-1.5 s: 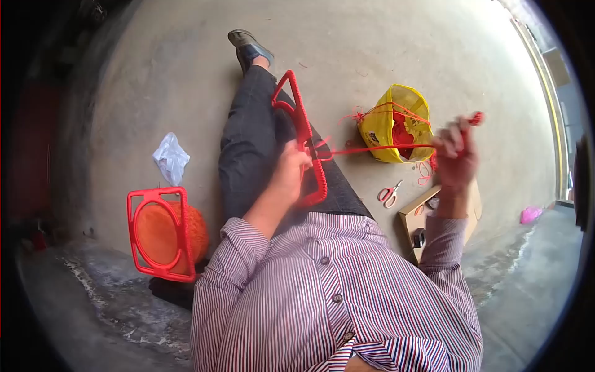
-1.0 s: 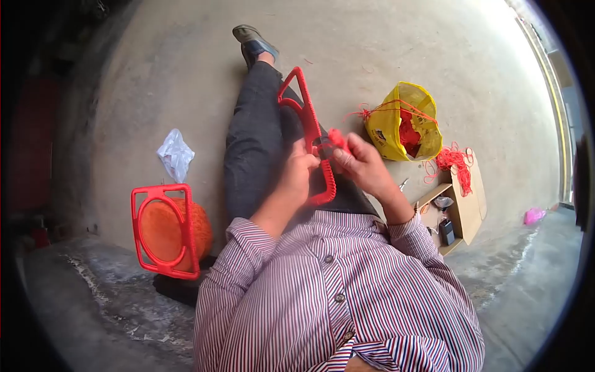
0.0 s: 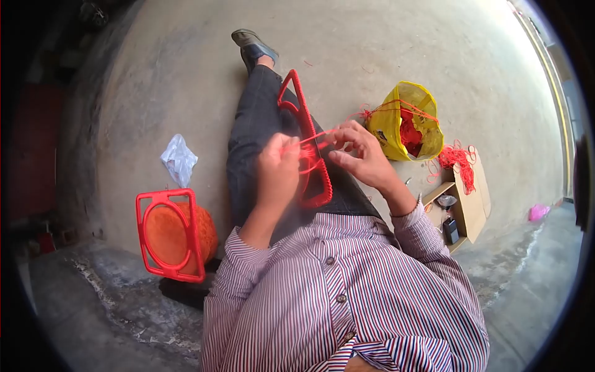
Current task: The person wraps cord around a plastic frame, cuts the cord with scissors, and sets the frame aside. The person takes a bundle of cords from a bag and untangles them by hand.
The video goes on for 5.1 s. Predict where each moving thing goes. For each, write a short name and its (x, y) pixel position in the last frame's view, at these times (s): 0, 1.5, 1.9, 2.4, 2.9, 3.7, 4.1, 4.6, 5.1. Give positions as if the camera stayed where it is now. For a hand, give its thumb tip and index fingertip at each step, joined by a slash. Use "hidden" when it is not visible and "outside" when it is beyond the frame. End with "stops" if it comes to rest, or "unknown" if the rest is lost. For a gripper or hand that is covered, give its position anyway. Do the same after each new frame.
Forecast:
red plastic frame: (309, 138) (310, 125) (310, 138) (312, 137) (311, 137) (311, 136) (308, 137) (308, 130) (307, 136)
small bundle of red cord: (305, 152) (334, 138) (308, 154) (312, 151) (469, 116) (344, 153) (317, 163) (404, 106) (528, 153)
left hand: (297, 138)/(299, 152) (337, 140)/(335, 133) (307, 164)/(311, 157) (310, 154)/(307, 149) (314, 157)/(318, 141) (316, 154)/(311, 135) (303, 148)/(301, 159) (315, 131)/(315, 139) (310, 146)/(312, 138)
right hand: (333, 155)/(331, 146) (345, 153)/(347, 146) (319, 169)/(321, 159) (326, 164)/(326, 152) (471, 115)/(468, 107) (352, 170)/(351, 171) (328, 164)/(326, 156) (418, 103)/(397, 84) (528, 157)/(526, 159)

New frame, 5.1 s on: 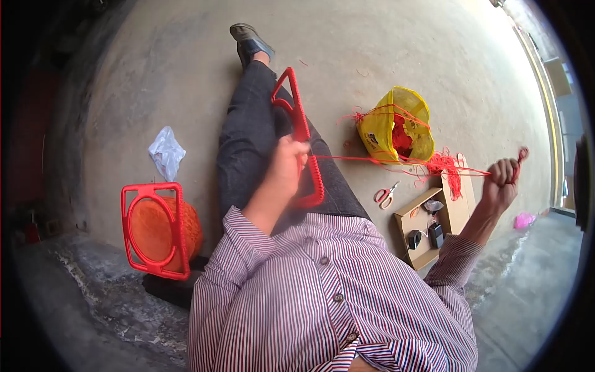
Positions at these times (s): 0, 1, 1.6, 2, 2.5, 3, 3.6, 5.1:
red plastic frame: (302, 134) (306, 134) (308, 134) (309, 134) (301, 133) (308, 120) (304, 133) (306, 134)
small bundle of red cord: (519, 162) (310, 159) (438, 134) (337, 157) (324, 158) (361, 118) (326, 137) (310, 159)
left hand: (305, 144)/(307, 136) (302, 158)/(299, 154) (309, 158)/(312, 138) (310, 153)/(314, 136) (293, 142)/(294, 147) (311, 121)/(315, 132) (297, 135)/(295, 127) (299, 158)/(297, 145)
right hand: (518, 166)/(516, 168) (319, 168)/(321, 160) (432, 128)/(428, 130) (338, 168)/(333, 160) (333, 161)/(331, 153) (363, 127)/(356, 119) (326, 138)/(316, 139) (318, 162)/(320, 153)

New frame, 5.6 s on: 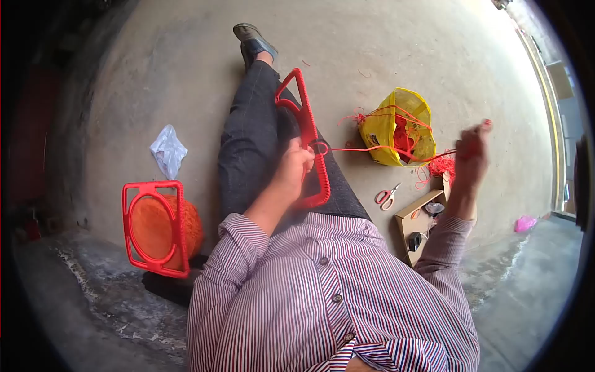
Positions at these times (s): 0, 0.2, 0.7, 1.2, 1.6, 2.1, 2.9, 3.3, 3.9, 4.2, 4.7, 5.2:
red plastic frame: (309, 135) (310, 134) (304, 121) (307, 133) (309, 133) (307, 133) (307, 127) (307, 135) stops
small bundle of red cord: (482, 132) (340, 142) (397, 160) (300, 147) (494, 103) (320, 133) (360, 127) (314, 137) (326, 159) (319, 138) (325, 165) (342, 153)
left hand: (310, 155)/(314, 141) (309, 154)/(314, 141) (319, 146)/(315, 126) (287, 139)/(287, 142) (308, 128)/(306, 136) (301, 132)/(301, 130) (317, 144)/(308, 129) (300, 140)/(309, 139) (308, 153)/(310, 149) (306, 155)/(312, 147) (307, 143)/(310, 144) (309, 153)/(312, 147)
right hand: (483, 126)/(478, 131) (341, 147)/(335, 149) (387, 159)/(381, 151) (317, 153)/(319, 144) (500, 107)/(491, 109) (331, 138)/(327, 145) (358, 135)/(350, 145) (306, 151)/(305, 163) (328, 166)/(324, 181) (312, 148)/(307, 156) (320, 180)/(321, 193) (339, 173)/(335, 179)

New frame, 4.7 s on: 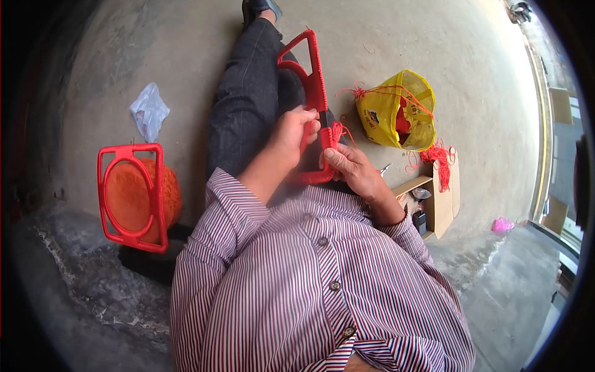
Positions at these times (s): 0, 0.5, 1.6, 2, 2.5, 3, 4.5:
red plastic frame: (317, 104) (316, 104) (318, 101) (317, 104) (319, 103) (323, 89) (317, 101)
small bundle of red cord: (333, 136) (354, 126) (316, 131) (495, 135) (360, 105) (449, 148) (378, 94)
left hand: (313, 110)/(316, 111) (315, 121)/(318, 114) (302, 134)/(306, 118) (313, 125)/(321, 110) (314, 128)/(322, 112) (339, 126)/(342, 100) (306, 105)/(309, 100)
right hand: (327, 153)/(324, 166) (349, 147)/(343, 153) (319, 138)/(323, 129) (494, 137)/(492, 134) (360, 115)/(360, 116) (436, 146)/(429, 132) (370, 102)/(357, 105)

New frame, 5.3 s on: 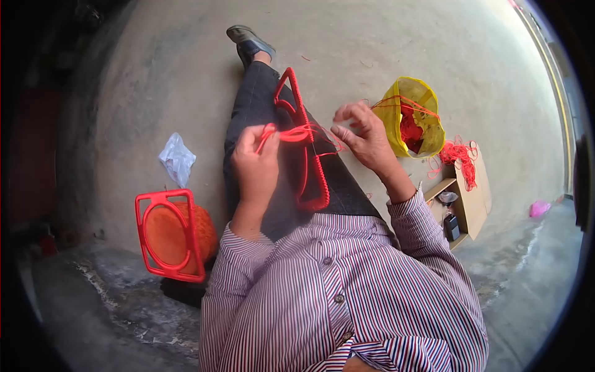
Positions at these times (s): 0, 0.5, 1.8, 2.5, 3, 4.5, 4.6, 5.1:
red plastic frame: (306, 138) (307, 138) (297, 127) (305, 137) (302, 136) (309, 132) (302, 125) (306, 135)
small bundle of red cord: (288, 136) (362, 127) (399, 164) (362, 132) (414, 115) (360, 133) (373, 127) (341, 149)
left hand: (273, 133)/(270, 130) (302, 150)/(297, 135) (311, 151)/(305, 133) (308, 165)/(304, 160) (298, 156)/(296, 152) (313, 153)/(311, 151) (315, 149)/(312, 147) (309, 158)/(307, 156)
right hand: (336, 129)/(338, 114) (368, 131)/(369, 132) (397, 169)/(389, 154) (370, 130)/(363, 140) (420, 112)/(412, 122) (359, 140)/(359, 134) (371, 133)/(372, 125) (339, 157)/(336, 160)

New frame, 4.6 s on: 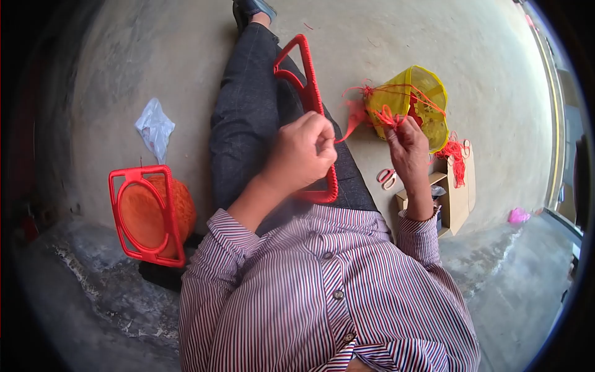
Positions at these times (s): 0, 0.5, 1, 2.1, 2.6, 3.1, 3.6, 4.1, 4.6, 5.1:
red plastic frame: (314, 107) (317, 119) (317, 118) (318, 123) (319, 121) (314, 119) (321, 123) (316, 123) stops
small bundle of red cord: (389, 119) (354, 140) (348, 131) (351, 132) (404, 147) (340, 152) (309, 142) (533, 148) (349, 126) (437, 136)
left hand: (325, 136)/(324, 135) (316, 145)/(315, 144) (313, 138)/(311, 137) (319, 150)/(325, 132) (321, 150)/(325, 134) (302, 133)/(301, 140) (297, 133)/(300, 147) (308, 120)/(309, 135) (313, 130)/(313, 129) (311, 130)/(315, 129)
right hand: (386, 125)/(387, 116) (351, 149)/(346, 151) (348, 141)/(338, 147) (349, 144)/(344, 150) (396, 167)/(383, 160) (351, 154)/(348, 149) (360, 137)/(358, 123) (537, 145)/(531, 150) (345, 136)/(336, 144) (426, 143)/(419, 147)

